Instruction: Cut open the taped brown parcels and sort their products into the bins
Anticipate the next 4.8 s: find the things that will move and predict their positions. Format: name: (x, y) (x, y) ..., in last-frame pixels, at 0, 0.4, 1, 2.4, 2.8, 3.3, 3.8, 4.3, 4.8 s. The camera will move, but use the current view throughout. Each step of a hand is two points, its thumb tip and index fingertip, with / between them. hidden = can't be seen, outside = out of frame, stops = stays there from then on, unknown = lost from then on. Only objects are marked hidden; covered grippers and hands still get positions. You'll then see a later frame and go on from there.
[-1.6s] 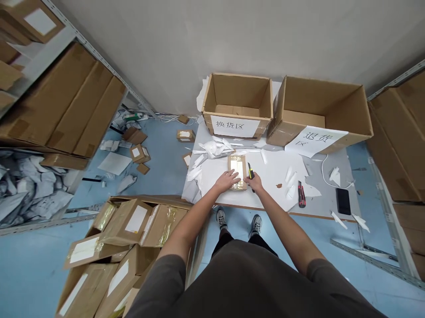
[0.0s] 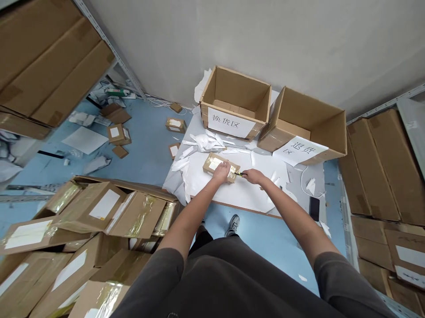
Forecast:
yellow and black utility knife: (244, 175) (246, 186) (252, 196) (245, 180) stops
left hand: (226, 182)/(230, 164) (226, 183)/(231, 164) (229, 174)/(232, 165) stops
right hand: (242, 177)/(242, 178) (240, 180)/(244, 184) (247, 188)/(248, 193) (244, 180)/(243, 177) stops

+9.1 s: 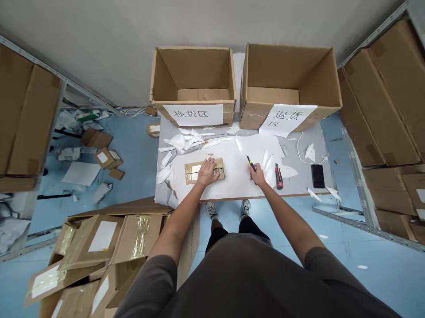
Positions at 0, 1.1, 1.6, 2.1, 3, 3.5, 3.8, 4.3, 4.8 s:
small taped brown parcel: (205, 170) (203, 170) (189, 174) (194, 174) (190, 177) (192, 181) (189, 183) (185, 178) (174, 177)
yellow and black utility knife: (252, 167) (248, 179) stops
green and pink product box: hidden hidden hidden (200, 173) (200, 173) (200, 171) (198, 171) (189, 170) (192, 166)
left hand: (217, 170)/(218, 163) (192, 177)/(191, 170) (181, 187)/(176, 176) (191, 183)/(196, 183) (199, 194)/(199, 194) (195, 197)/(196, 198) (192, 198)/(194, 199) (190, 197)/(189, 196) (180, 193)/(178, 192)
right hand: (249, 164)/(250, 167) (210, 172)/(213, 174) (197, 178)/(201, 167) (213, 176)/(213, 168) (194, 167)/(187, 159) (192, 177)/(199, 170) (191, 179)/(200, 169) (182, 179)/(192, 167) (188, 169)/(195, 161)

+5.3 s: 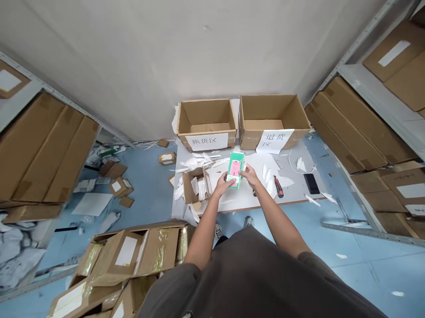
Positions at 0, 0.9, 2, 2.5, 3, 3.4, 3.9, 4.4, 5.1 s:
green and pink product box: (235, 170) (236, 165) (240, 167) (237, 166) (239, 166) (238, 167) (235, 177) stops
left hand: (237, 179)/(234, 171) (242, 179)/(228, 166) (241, 185)/(233, 170) (243, 182)/(231, 169) (245, 181)/(233, 167) (241, 183)/(234, 168) (237, 186)/(231, 176) (236, 188)/(227, 174) (232, 173)/(235, 171)
right hand: (238, 171)/(239, 165) (240, 171)/(243, 160) (241, 175)/(240, 167) (240, 173)/(242, 165) (237, 173)/(245, 163) (241, 175)/(240, 162) (235, 184)/(234, 172) (234, 186)/(234, 176) (234, 187)/(234, 177)

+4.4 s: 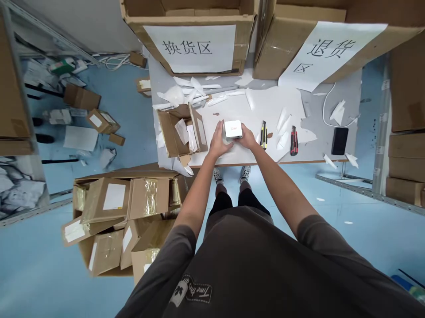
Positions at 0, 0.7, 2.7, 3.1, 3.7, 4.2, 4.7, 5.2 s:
green and pink product box: (233, 131) (234, 131) (231, 135) (229, 135) (228, 143) stops
pale green bottle: hidden hidden (232, 129) (228, 109) (227, 81) (240, 19) (269, 32) (260, 54)
left hand: (235, 141)/(224, 120) (230, 120)/(235, 118) (230, 137)/(235, 124) (223, 106)/(228, 80) (249, 7)/outside (267, 92)/(217, 2) (285, 113)/outside (287, 111)/outside
right hand: (232, 138)/(235, 124) (232, 139)/(234, 125) (232, 140)/(229, 119) (230, 140)/(232, 106) (222, 133)/(235, 83) (227, 124)/(252, 67) (229, 132)/(252, 90) (229, 140)/(252, 91)

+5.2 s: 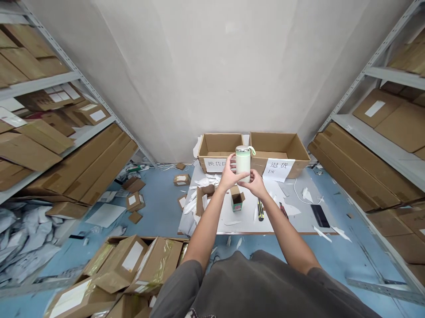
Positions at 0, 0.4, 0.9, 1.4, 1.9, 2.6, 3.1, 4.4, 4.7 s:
pale green bottle: (243, 164) (242, 165) (239, 169) (241, 171) (242, 175) (238, 190) (238, 192) (237, 199) (237, 199)
left hand: (249, 173)/(234, 153) (247, 170)/(239, 153) (241, 166)/(239, 154) (237, 156)/(234, 141) (246, 168)/(241, 165) (238, 189)/(238, 182) (238, 194)/(239, 187) (232, 197)/(235, 193) (231, 196)/(230, 193)
right hand: (237, 182)/(244, 172) (239, 183)/(242, 172) (235, 186)/(239, 174) (236, 187)/(241, 175) (237, 190)/(244, 179) (240, 205)/(241, 190) (239, 205)/(240, 195) stops

